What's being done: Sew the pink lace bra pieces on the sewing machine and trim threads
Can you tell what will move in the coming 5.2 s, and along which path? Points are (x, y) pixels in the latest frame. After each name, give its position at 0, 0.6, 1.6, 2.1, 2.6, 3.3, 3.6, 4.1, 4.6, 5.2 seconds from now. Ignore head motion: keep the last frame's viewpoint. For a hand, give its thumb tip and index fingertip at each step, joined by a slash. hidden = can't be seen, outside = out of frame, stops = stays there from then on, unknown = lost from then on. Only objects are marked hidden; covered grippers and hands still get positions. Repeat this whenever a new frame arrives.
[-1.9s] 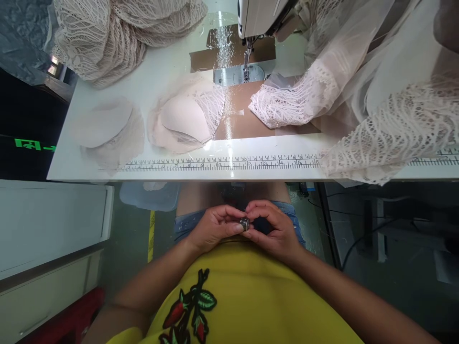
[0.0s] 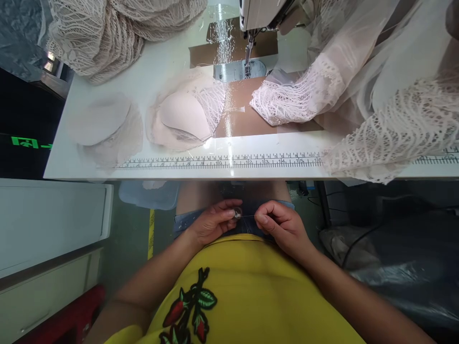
small metal bobbin case: (237, 213) (235, 215) (238, 210) (236, 211) (240, 211) (246, 230) (244, 246) (233, 253) (225, 246) (229, 243)
loose heap of pink lace and mesh bra pieces: (374, 97) (374, 97) (374, 97) (374, 97) (374, 97) (374, 97) (374, 97) (374, 97) outside outside
left hand: (235, 213)/(238, 204) (234, 213)/(237, 207) (237, 212)/(236, 205) (234, 209)/(235, 204) (240, 211)/(240, 205) (242, 229)/(250, 222) (239, 246)/(248, 239) (228, 253)/(236, 243) (220, 249)/(229, 240) (226, 245)/(231, 235)
right hand: (259, 214)/(260, 222) (265, 213)/(266, 220) (261, 230)/(262, 237) (248, 248)/(250, 256) (242, 246)/(248, 257) (253, 197)/(257, 204) (242, 198)/(246, 206) (250, 226)/(239, 216) (365, 73)/(338, 70) (347, 66)/(339, 41)

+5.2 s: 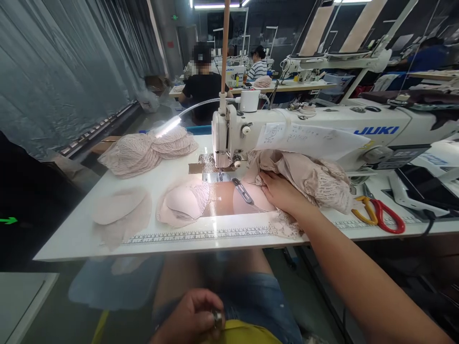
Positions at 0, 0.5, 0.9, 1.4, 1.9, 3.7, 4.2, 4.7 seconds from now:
small metal bobbin case: (217, 317) (209, 309) (180, 312) (179, 310) (190, 319) (209, 287) (214, 276) (221, 280)
dark metal thread snips: (244, 193) (240, 184) (248, 195) (216, 293) hidden (265, 222) stops
loose heap of pink lace and mesh bra pieces: (305, 182) (285, 188) stops
left hand: (215, 316)/(219, 310) (202, 315)/(210, 304) (175, 313)/(185, 304) (173, 310)/(185, 303) (184, 325)/(197, 313) (207, 285)/(210, 280) (213, 280)/(215, 267) (221, 286)/(222, 273)
right hand: (266, 185)/(260, 174) (246, 199)/(241, 196) (243, 202)/(242, 190) (220, 295)/(210, 279) (213, 295)/(205, 279) (249, 283)/(241, 288) unknown

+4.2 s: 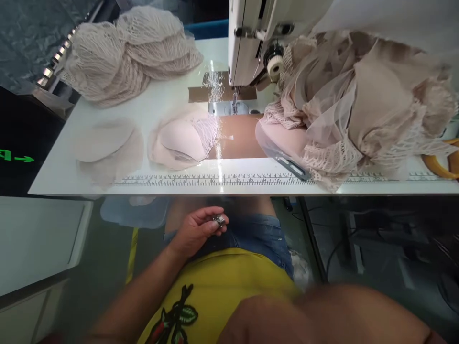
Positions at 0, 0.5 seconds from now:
left hand: (218, 225)/(221, 212) (227, 230)/(228, 218)

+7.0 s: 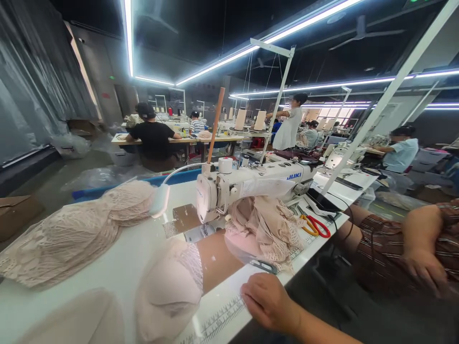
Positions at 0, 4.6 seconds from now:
right hand: (248, 293)/(244, 298) (258, 288)/(262, 304)

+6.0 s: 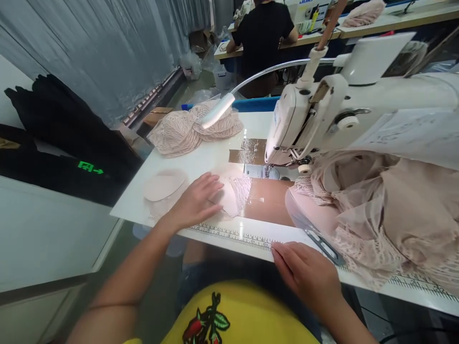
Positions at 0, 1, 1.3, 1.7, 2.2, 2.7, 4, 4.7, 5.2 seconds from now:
pink bra cup with lace: (228, 192) (242, 204) (245, 203) (245, 203) (251, 209) (251, 207) (248, 196) (245, 190) (240, 189)
left hand: (221, 206)/(225, 187) (244, 213)/(246, 209) (248, 222)/(249, 190) (250, 210)/(259, 190) (260, 210)/(268, 196) (260, 209)/(266, 194) (258, 196)/(267, 176) (259, 196)/(260, 193) (255, 192)/(252, 195)
right hand: (276, 252)/(273, 247) (254, 233)/(246, 226) (253, 240)/(246, 235) (274, 209)/(264, 205) (279, 186)/(275, 189) (292, 184)/(286, 192) (280, 188)/(269, 183) (285, 186)/(273, 186) (280, 213)/(266, 206)

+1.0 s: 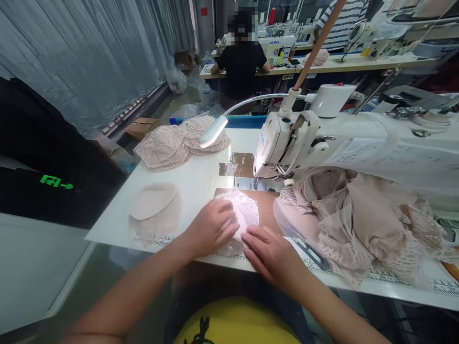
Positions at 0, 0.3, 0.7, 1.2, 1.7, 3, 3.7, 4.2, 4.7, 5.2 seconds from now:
pink bra cup with lace: (237, 218) (238, 217) (239, 217) (245, 222) (244, 220) (240, 208) (238, 203) (233, 202) stops
left hand: (239, 227)/(240, 223) (242, 236)/(240, 202) (244, 223)/(250, 203) (252, 222)/(259, 208) (253, 222)/(257, 206) (249, 209)/(256, 188) (250, 209)/(251, 205) (247, 205)/(244, 208) (255, 216)/(259, 214) (255, 216)/(259, 214)
right hand: (249, 246)/(241, 240) (249, 254)/(241, 249) (266, 221)/(256, 218) (267, 198)/(264, 201) (279, 196)/(274, 204) (268, 199)/(258, 195) (274, 198)/(262, 198) (270, 224)/(257, 218) (271, 226)/(257, 220) (280, 220)/(262, 213)

